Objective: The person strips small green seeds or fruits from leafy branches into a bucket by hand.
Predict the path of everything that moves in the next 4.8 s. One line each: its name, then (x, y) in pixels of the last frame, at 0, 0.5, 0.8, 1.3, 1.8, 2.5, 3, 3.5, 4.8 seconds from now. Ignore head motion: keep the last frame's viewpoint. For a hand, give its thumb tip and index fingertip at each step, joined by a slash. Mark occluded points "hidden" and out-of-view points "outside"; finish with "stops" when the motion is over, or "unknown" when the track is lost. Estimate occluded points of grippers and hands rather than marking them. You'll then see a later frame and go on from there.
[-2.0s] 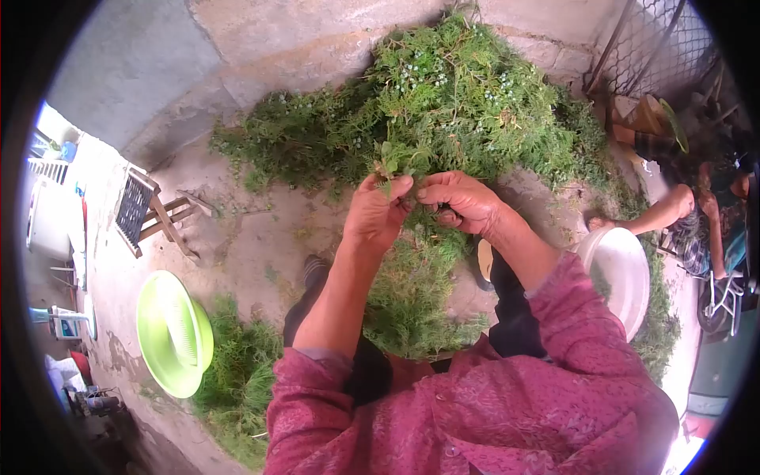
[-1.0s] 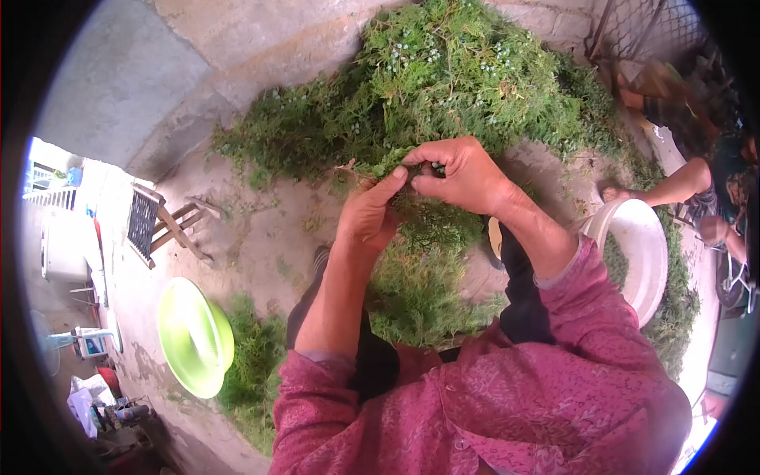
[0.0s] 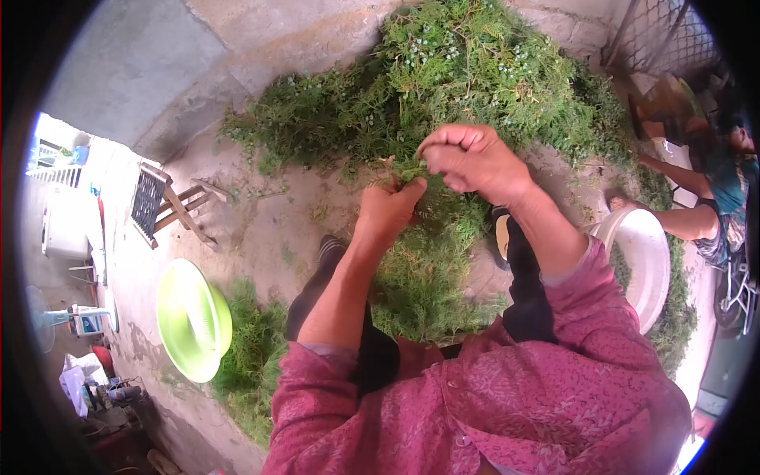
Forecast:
leafy cypress branch with green cones: (425, 196) (423, 203) (408, 181) (406, 197) (414, 216) (401, 232) (406, 234) (375, 231) (395, 232)
left hand: (419, 182)/(423, 179) (412, 182)/(415, 186) (368, 152)/(376, 151) (364, 148)/(379, 178) (398, 170)/(411, 183) (406, 234)/(406, 222) (409, 233)/(417, 215) (359, 181)/(371, 192) (397, 195)/(399, 199)
right hand: (430, 155)/(427, 157) (424, 186)/(428, 178) (561, 133)/(548, 125) (624, 268)/(627, 261) (436, 194)/(445, 173) (547, 172)/(547, 172) (422, 214)/(423, 203) (455, 225)/(453, 221) (434, 216)/(421, 193)

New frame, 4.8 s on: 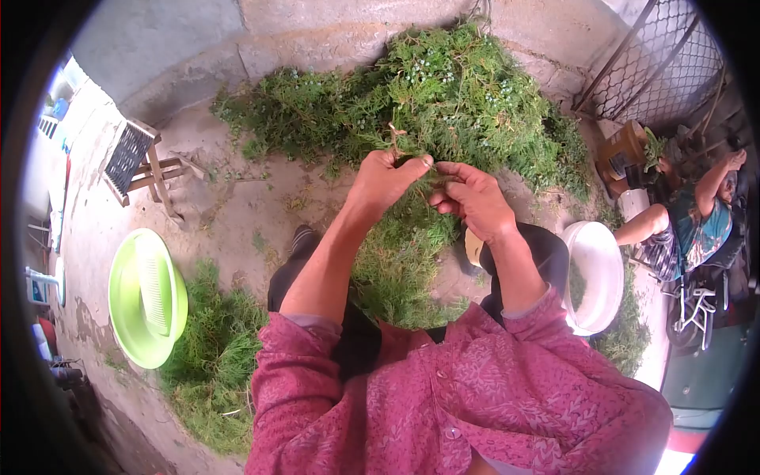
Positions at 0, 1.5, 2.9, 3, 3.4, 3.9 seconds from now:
leafy cypress branch with green cones: (416, 192) (422, 193) (429, 212) (422, 217) (404, 202) (400, 207)
left hand: (426, 160)/(422, 167) (424, 195)/(423, 190) (424, 199)/(410, 211) (422, 193)/(412, 207) (389, 158)/(397, 170) (393, 163)/(400, 175)
right hand: (449, 184)/(436, 168) (453, 204)/(445, 170) (445, 212)/(438, 204) (449, 219)/(438, 211) (460, 202)/(450, 198) (428, 185)/(422, 178)

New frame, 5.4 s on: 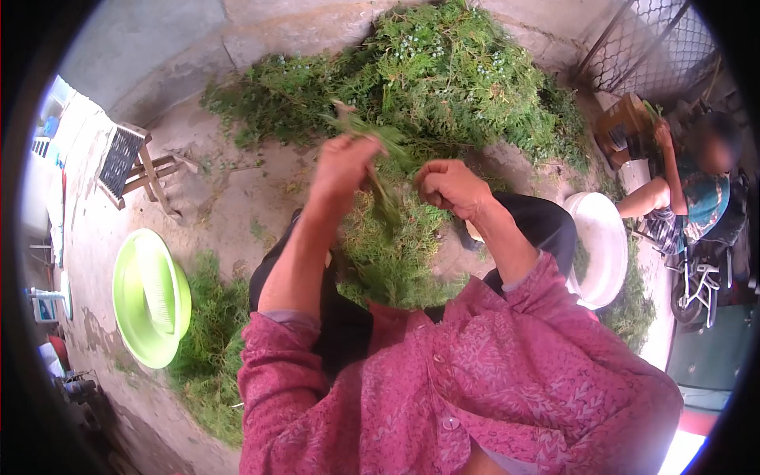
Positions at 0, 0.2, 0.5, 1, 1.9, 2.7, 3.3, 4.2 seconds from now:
leafy cypress branch with green cones: (380, 166) (349, 163) (359, 165) (376, 163) (377, 161) (375, 155) (365, 147) (366, 160)
left hand: (368, 135)/(376, 146) (329, 117)/(340, 126) (337, 120)/(347, 130) (345, 117)/(359, 130) (368, 121)/(375, 131) (338, 117)/(341, 131) (328, 115)/(334, 129) (330, 110)/(341, 123)
right hand: (428, 187)/(419, 182) (441, 176)/(427, 189) (477, 150)/(430, 169) (608, 211)/(613, 210) (386, 165)/(386, 152) (386, 187)/(398, 172) (405, 201)/(407, 200) (401, 177)/(402, 175)

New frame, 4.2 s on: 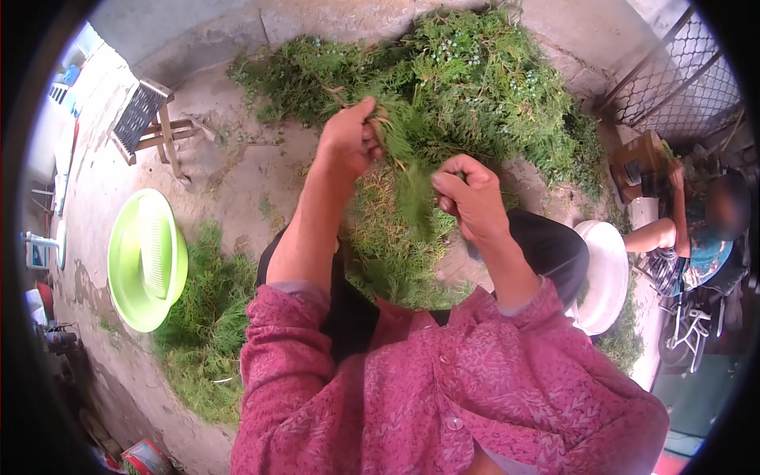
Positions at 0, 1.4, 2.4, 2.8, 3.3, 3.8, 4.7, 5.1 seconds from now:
leafy cypress branch with green cones: (401, 154) (341, 149) hidden hidden hidden hidden hidden hidden
small green cypress sprig: hidden hidden hidden hidden hidden (449, 203) (424, 130) (426, 136)
left hand: (373, 98)/(382, 112) (274, 80)/(293, 87) (392, 304)/(397, 285) (413, 271)/(414, 248) (418, 264)/(421, 246) (416, 264)/(419, 240) (420, 148)/(423, 156) (422, 152)/(425, 157)
right hand: (436, 177)/(437, 175) (619, 229)/(618, 230) (447, 225)/(450, 218) (429, 221)/(438, 214) (446, 217)/(465, 207) (439, 215)/(441, 216) (435, 167)/(431, 153) (430, 149)/(438, 134)

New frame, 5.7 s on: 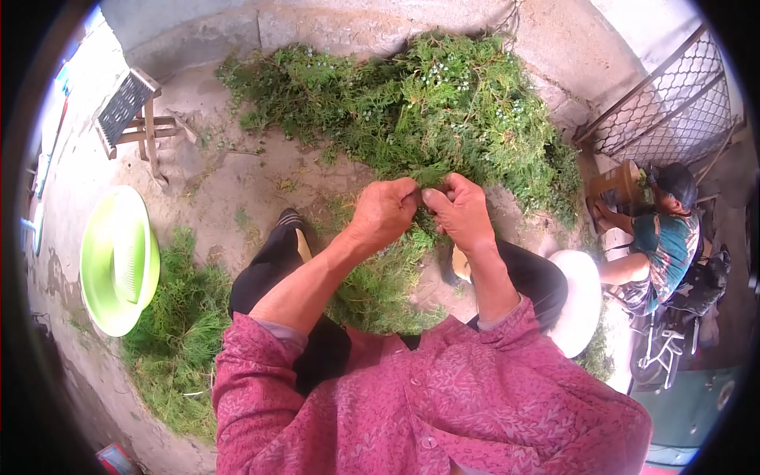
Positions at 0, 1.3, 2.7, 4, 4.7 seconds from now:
small green cypress sprig: (427, 178) (433, 184) (433, 212) hidden hidden
left hand: (411, 195)/(406, 199) (403, 196)/(414, 188) (410, 215)/(413, 214) (386, 287)/(379, 284) (391, 259)/(388, 255)
right hand: (427, 193)/(433, 197) (425, 194)/(423, 188) (432, 188)/(433, 190) (582, 218)/(579, 213) (486, 185)/(489, 182)

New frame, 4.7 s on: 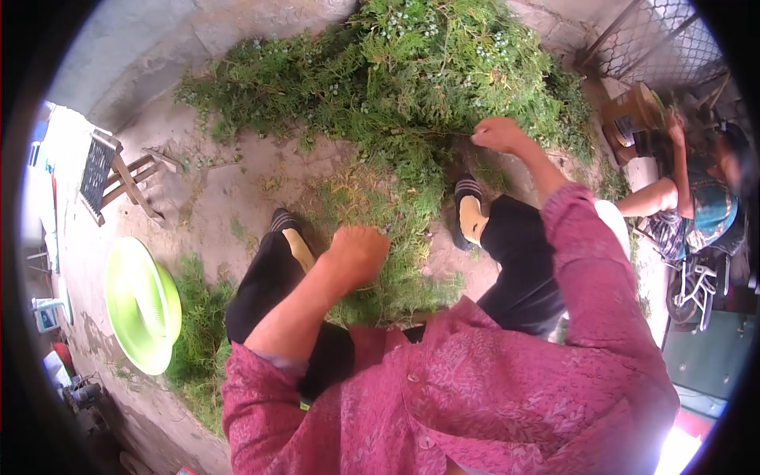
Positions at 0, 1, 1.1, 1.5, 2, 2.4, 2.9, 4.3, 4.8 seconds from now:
cypress branch with long bare stem: hidden (421, 140) (423, 140) (424, 91) (339, 107) (413, 98) (402, 97) (414, 154) (409, 160)
left hand: (371, 259)/(369, 253) (386, 242)/(383, 236) (387, 233)/(385, 226) (426, 145)/(397, 116) (353, 106)/(357, 100) (399, 94)/(403, 89) (393, 90)/(400, 77) (428, 135)/(429, 137) (413, 134)/(420, 141)
right hand: (476, 141)/(481, 136) (445, 133)/(434, 137) (449, 132)/(438, 136) (440, 127)/(428, 125) (423, 117)/(408, 109) (496, 93)/(483, 87) (443, 105)/(428, 92) (433, 114)/(423, 110) (435, 128)/(435, 121)

